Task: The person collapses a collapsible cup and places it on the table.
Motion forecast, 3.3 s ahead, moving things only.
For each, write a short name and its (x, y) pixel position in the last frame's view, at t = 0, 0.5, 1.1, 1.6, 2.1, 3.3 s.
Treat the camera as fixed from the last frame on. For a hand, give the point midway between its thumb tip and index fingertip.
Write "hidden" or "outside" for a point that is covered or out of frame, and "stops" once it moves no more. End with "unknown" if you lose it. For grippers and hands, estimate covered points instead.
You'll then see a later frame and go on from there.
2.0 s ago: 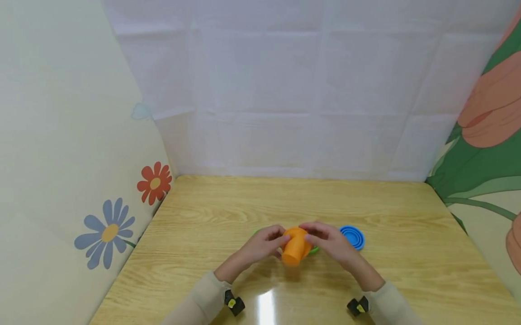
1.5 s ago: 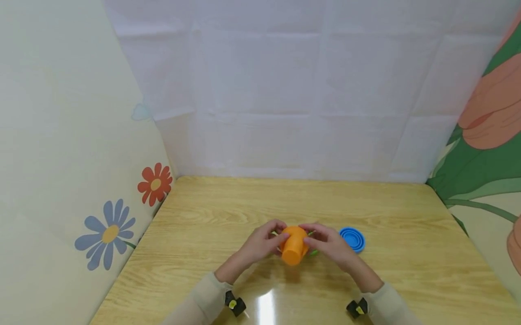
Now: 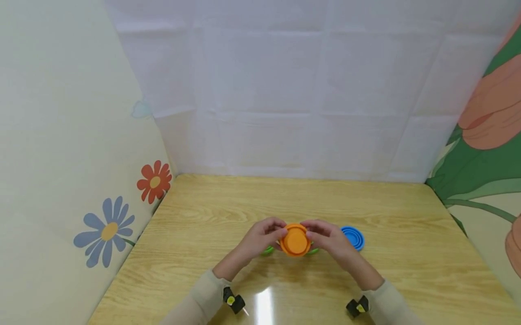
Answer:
left hand: (271, 228) (275, 235) (276, 244) (277, 243) stops
right hand: (286, 227) (286, 232) (284, 243) (283, 247) (283, 243) (285, 240)

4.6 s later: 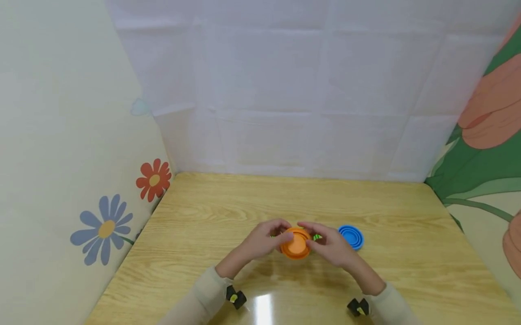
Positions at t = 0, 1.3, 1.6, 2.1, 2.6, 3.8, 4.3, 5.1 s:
orange collapsible cup: (296, 243) (296, 234) stops

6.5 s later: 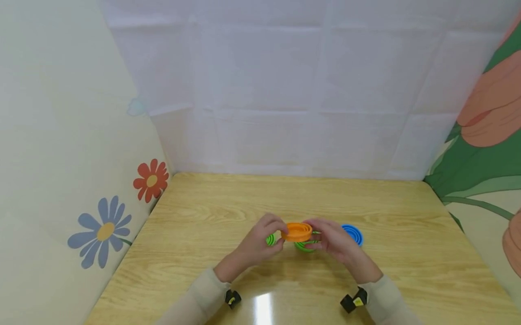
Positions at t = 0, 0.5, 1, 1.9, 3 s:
orange collapsible cup: (297, 232) (300, 234) (300, 222) (296, 209) (298, 207)
left hand: (268, 235) (270, 237) (267, 217) (269, 205) (273, 201)
right hand: (287, 221) (288, 223) (291, 213) (287, 201) (288, 199)

